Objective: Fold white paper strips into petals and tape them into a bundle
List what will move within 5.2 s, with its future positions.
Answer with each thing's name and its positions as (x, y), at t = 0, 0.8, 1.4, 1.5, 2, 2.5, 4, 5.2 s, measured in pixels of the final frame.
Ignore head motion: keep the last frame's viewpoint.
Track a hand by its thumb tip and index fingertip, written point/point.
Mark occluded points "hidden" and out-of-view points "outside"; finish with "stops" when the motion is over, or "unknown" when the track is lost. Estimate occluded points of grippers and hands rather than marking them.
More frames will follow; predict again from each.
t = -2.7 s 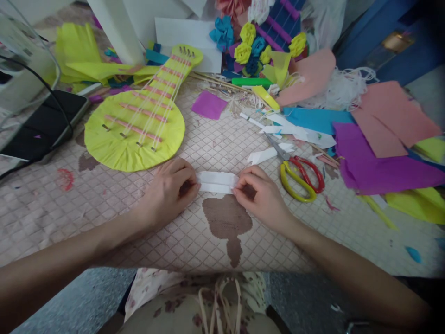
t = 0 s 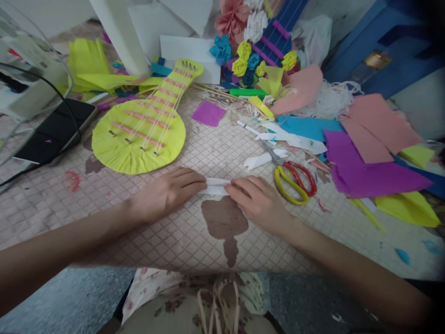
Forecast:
left hand: (196, 193)/(208, 191) (199, 198)/(206, 193) (195, 192)/(205, 191) (197, 190)/(204, 189) (197, 179)/(196, 181) (197, 177)/(191, 181) (194, 177)/(191, 181) (196, 181)/(192, 185)
right hand: (238, 197)/(225, 191) (237, 197)/(229, 194) (239, 195)/(230, 194) (238, 193)/(230, 192) (236, 181)/(238, 185) (236, 181)/(239, 186) (237, 182)/(237, 184) (238, 185)/(237, 188)

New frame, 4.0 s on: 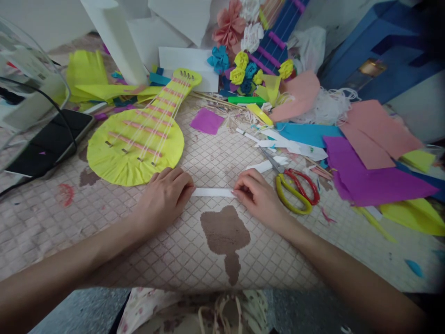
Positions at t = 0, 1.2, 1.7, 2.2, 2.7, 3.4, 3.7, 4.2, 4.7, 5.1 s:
white paper strip folded into a petal: (213, 192) (214, 196) (214, 198) (216, 198) (213, 197) (212, 198) (204, 197) (201, 198) (206, 198) (215, 198)
left hand: (193, 189)/(190, 192) (195, 193)/(191, 197) (191, 194)/(189, 197) (191, 196)/(213, 191) (181, 204)/(205, 200) (173, 207)/(199, 198) (170, 209)/(197, 200) (212, 249)/(218, 208) (185, 250)/(189, 210) (208, 190)/(209, 186)
right hand: (237, 192)/(237, 194) (238, 195)/(238, 199) (239, 197)/(240, 200) (238, 199)/(223, 194) (241, 207)/(224, 193) (231, 239)/(227, 205) (219, 235)/(213, 202) (216, 235)/(211, 203) (230, 234)/(224, 204) (231, 234)/(225, 205)

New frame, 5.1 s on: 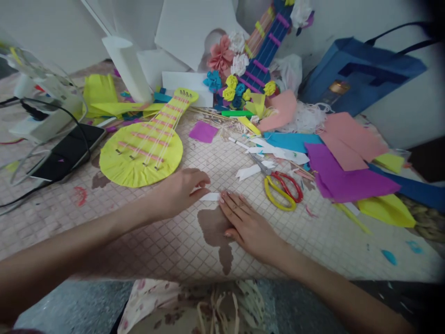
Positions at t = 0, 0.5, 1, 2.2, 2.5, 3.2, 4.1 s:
white paper strip folded into a petal: (211, 197) (217, 196) (224, 168) (256, 164) (259, 164) (223, 178) (224, 156)
folded white paper petals: (248, 172) (248, 172) (248, 172) (248, 172) (247, 174) (244, 183) (231, 164)
left hand: (204, 189)/(205, 187) (212, 196)/(210, 195) (231, 173)/(224, 173) (257, 169)/(251, 167) (258, 169)/(254, 167) (235, 181)/(235, 179) (208, 138)/(206, 133)
right hand: (225, 229)/(219, 203) (225, 231)/(219, 204) (278, 189)/(278, 184) (281, 190)/(284, 182) (280, 190)/(285, 182) (283, 189)/(287, 184) (234, 166)/(236, 170)

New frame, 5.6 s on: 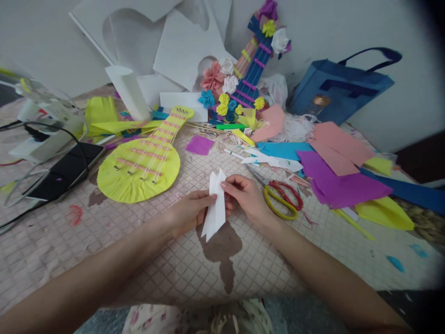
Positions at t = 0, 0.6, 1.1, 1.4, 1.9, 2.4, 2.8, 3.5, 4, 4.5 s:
white paper strip folded into a petal: (215, 204) (208, 198) (211, 199) (212, 200) (214, 202) (214, 202) (213, 202) (201, 192) stops
folded white paper petals: (219, 201) (228, 188) (225, 199) (224, 201) (219, 203) (218, 203) (215, 203) (203, 193) (202, 191) (206, 190)
left hand: (219, 197)/(228, 200) (211, 189)/(223, 188) (213, 188)/(222, 192) (215, 190)/(224, 194) (217, 191)/(223, 196) (215, 192)/(223, 196) (214, 191)/(222, 195) (201, 181)/(209, 179) (201, 180)/(211, 177) (206, 180)/(213, 179)
right hand: (222, 184)/(224, 190) (229, 178)/(231, 185) (223, 189)/(227, 193) (222, 190)/(226, 192) (219, 192)/(222, 195) (220, 191)/(220, 196) (217, 193)/(218, 196) (207, 210)/(201, 184) (211, 207)/(203, 187) (208, 202)/(210, 204)

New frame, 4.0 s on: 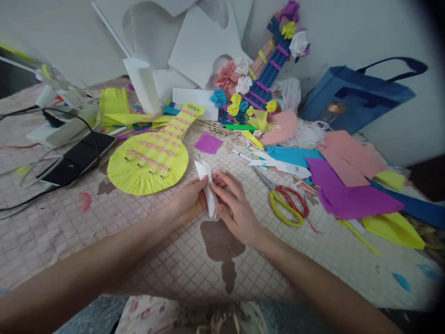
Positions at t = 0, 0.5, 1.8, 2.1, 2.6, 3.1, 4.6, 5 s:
white paper strip folded into a petal: (207, 188) (210, 188) (216, 189) (217, 192) (219, 193) (214, 190) stops
folded white paper petals: (209, 189) (213, 189) (220, 189) (221, 192) (223, 193) (232, 189) (230, 190) (231, 193)
left hand: (209, 178)/(219, 176) (214, 178)/(221, 179) (224, 185)/(234, 184) (221, 184)/(229, 183) (222, 182)/(231, 185) (215, 181)/(224, 180) (216, 180)/(214, 183) (216, 182)/(215, 183)
right hand: (218, 206)/(211, 185) (215, 201)/(216, 203) (221, 191)/(222, 199) (221, 191)/(223, 201) (225, 187)/(225, 198) (233, 185)/(234, 193) (232, 186)/(230, 191) (233, 186)/(230, 190)

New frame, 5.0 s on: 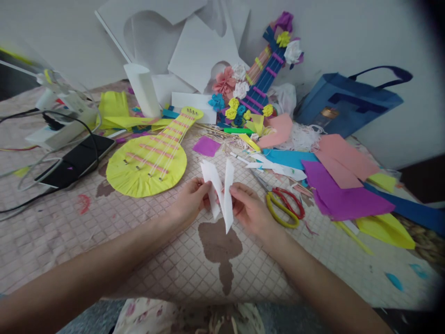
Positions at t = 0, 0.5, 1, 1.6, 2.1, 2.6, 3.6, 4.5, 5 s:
white paper strip folded into a petal: (211, 190) (206, 193) (200, 194) (202, 198) (202, 200) (203, 203) (198, 195) (201, 192) (199, 190)
folded white paper petals: (228, 195) (223, 196) (231, 188) (229, 198) (229, 201) (224, 203) (211, 193) (206, 189) (203, 188)
left hand: (214, 184)/(213, 185) (213, 183)/(216, 184) (217, 183)/(215, 191) (221, 190)/(223, 192) (221, 192)/(224, 195) (221, 193)/(224, 197) (209, 180)/(213, 181) (203, 175)/(211, 175) (202, 174)/(209, 173)
right hand: (230, 188)/(227, 192) (226, 191)/(224, 195) (233, 185)/(232, 193) (230, 190)/(232, 197) (230, 192)/(233, 199) (225, 195)/(228, 200) (218, 204)/(214, 179) (212, 213)/(210, 182) (209, 212)/(207, 183)

